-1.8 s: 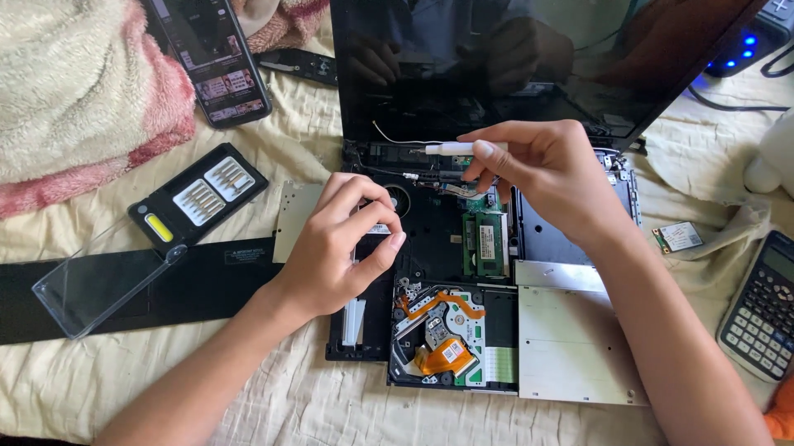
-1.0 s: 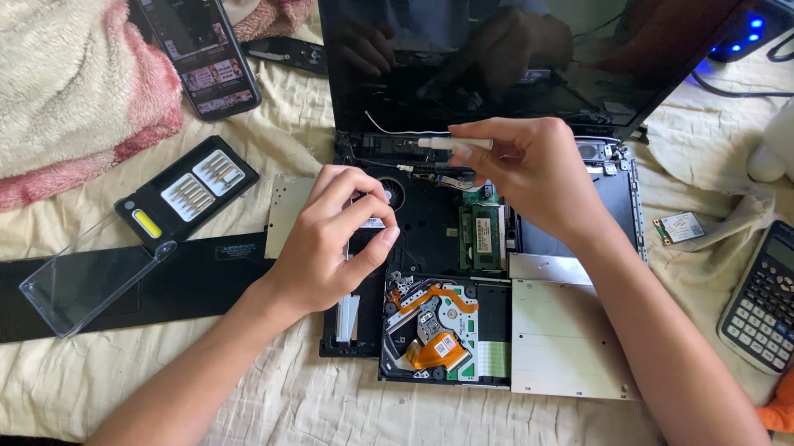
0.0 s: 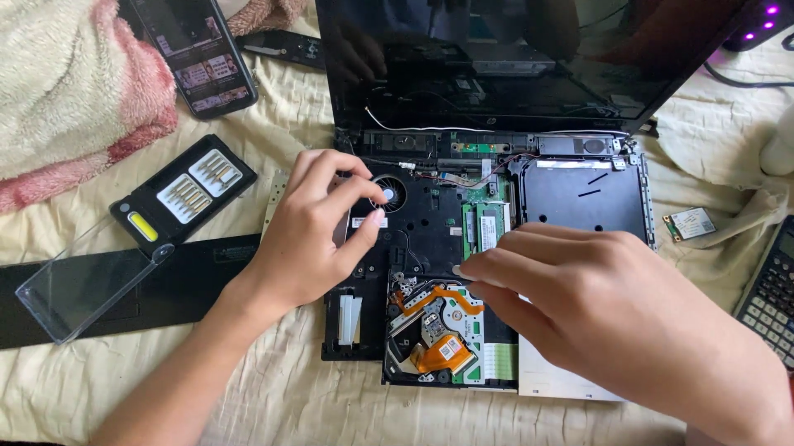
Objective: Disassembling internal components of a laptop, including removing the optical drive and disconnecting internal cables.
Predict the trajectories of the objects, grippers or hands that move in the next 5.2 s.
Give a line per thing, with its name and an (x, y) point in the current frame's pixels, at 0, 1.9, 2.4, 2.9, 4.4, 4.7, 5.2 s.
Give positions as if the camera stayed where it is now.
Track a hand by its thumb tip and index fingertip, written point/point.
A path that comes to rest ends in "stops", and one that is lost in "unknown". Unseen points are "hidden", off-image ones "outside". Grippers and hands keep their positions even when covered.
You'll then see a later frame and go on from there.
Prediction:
white precision screwdriver: (460, 270) hidden hidden (757, 188) (383, 238) (380, 236) (368, 238)
optical drive with silver casing and orange ribbon cable: (509, 339) (631, 251) (625, 241) (617, 239) stops
left hand: (381, 213)/(379, 203) (572, 313)/(606, 207) (591, 310)/(622, 198) (380, 189)/(386, 184) (329, 193)/(338, 181) (342, 200)/(340, 175) (334, 200)/(335, 161)

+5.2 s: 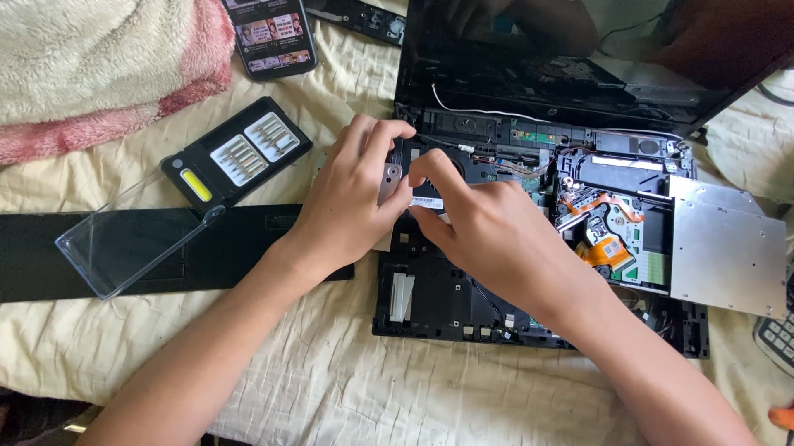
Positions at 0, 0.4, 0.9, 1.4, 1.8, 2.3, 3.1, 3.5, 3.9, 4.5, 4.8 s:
left hand: (402, 177)/(410, 138) (405, 179)/(412, 135) (408, 175)/(411, 135) (428, 188)/(412, 138) (424, 187)/(412, 136) (425, 182)/(414, 135) (430, 187)/(412, 136) (403, 189)/(409, 133) (396, 193)/(408, 135) (416, 173)/(407, 131) (407, 179)/(406, 132)
right hand: (421, 211)/(417, 186) (422, 221)/(420, 184) (413, 214)/(424, 202) (419, 210)/(412, 194) (420, 212)/(411, 194) (428, 220)/(409, 203) (420, 212)/(422, 204) (423, 213)/(412, 194) (420, 220)/(404, 193) (431, 231)/(400, 212) (427, 213)/(427, 201)

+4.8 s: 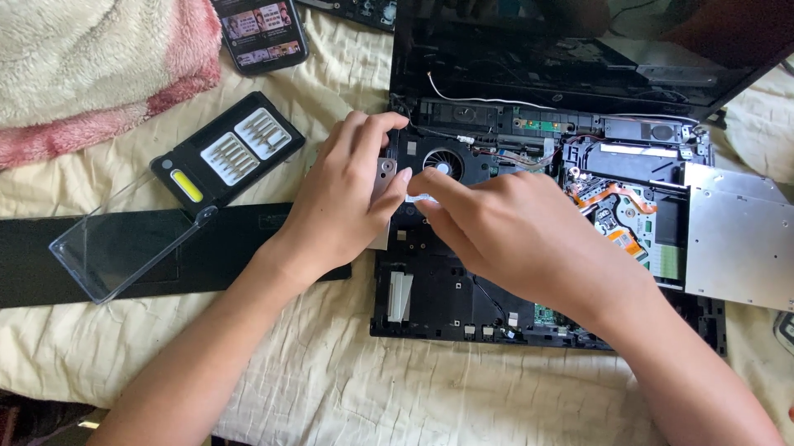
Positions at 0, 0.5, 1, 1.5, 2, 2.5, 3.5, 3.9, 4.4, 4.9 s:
left hand: (405, 174)/(403, 124) (400, 184)/(406, 127) (402, 171)/(404, 125) (403, 177)/(405, 125) (411, 167)/(404, 124) (410, 168)/(406, 123) (376, 143)/(382, 100) (364, 138)/(365, 87) (361, 138)/(364, 89) (353, 152)/(369, 102)
right hand: (426, 209)/(426, 196) (430, 218)/(407, 191) (428, 210)/(435, 212) (423, 212)/(393, 187) (452, 229)/(400, 207) (434, 212)/(401, 199) (432, 223)/(428, 215) (435, 219)/(395, 217) (422, 213)/(432, 218) (447, 224)/(400, 194)

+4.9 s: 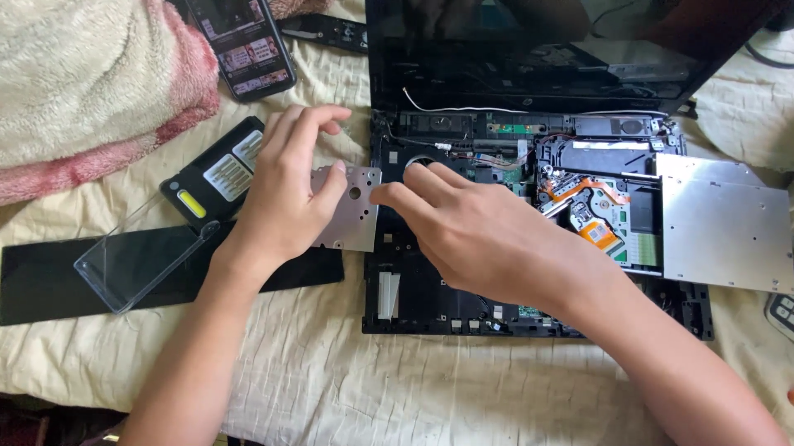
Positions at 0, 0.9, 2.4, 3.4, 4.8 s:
left hand: (335, 163)/(346, 118) (339, 162)/(352, 121) (355, 167)/(365, 131) (358, 164)/(371, 136) unknown
right hand: (423, 223)/(377, 198) (436, 225)/(365, 185) (416, 226)/(383, 211) (420, 223)/(393, 204) (427, 234)/(426, 222)

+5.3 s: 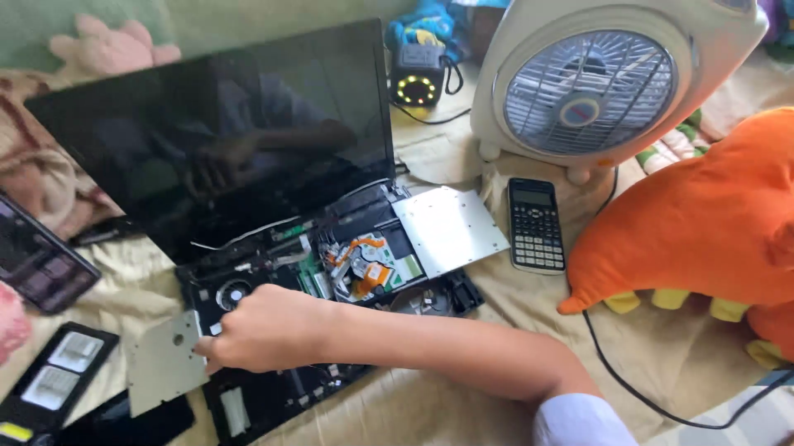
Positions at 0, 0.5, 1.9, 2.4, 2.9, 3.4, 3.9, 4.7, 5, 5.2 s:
white precision screwdriver: hidden hidden hidden hidden hidden (213, 348) (210, 348) (190, 349) stops
right hand: (211, 364)/(221, 341) (226, 348)/(172, 333) (206, 365)/(180, 361) (194, 363)/(188, 360) (194, 352)/(180, 346) (191, 371)/(186, 346) (208, 353)/(180, 348) (188, 356)/(192, 356) (186, 359)/(171, 353) (185, 361)/(175, 362)

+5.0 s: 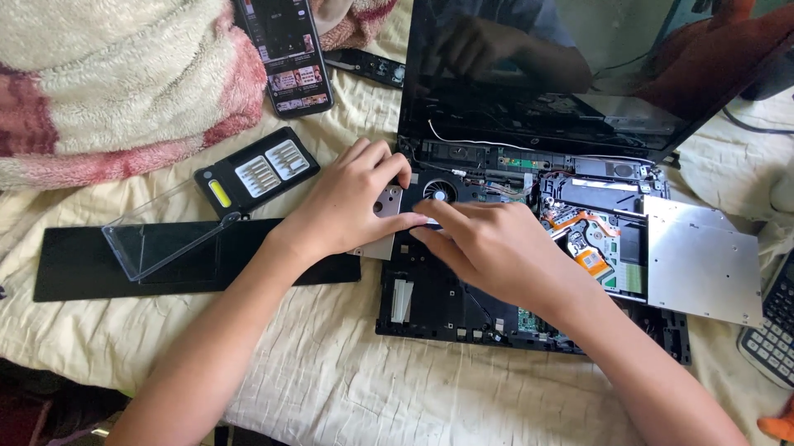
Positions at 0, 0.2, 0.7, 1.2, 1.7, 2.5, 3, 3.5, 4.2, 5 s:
left hand: (422, 221)/(401, 187) (421, 220)/(400, 186) (404, 198)/(385, 182) (400, 183)/(381, 173) (402, 176)/(367, 197) (396, 172)/(376, 182) (404, 186)/(385, 181) stops
right hand: (428, 233)/(414, 218) (427, 234)/(414, 228) (432, 230)/(424, 224) (432, 239)/(423, 224) (430, 232)/(419, 218) (424, 236)/(417, 222) (433, 246)/(415, 231) (427, 251)/(419, 243) (412, 256)/(431, 250) (420, 260)/(393, 236)

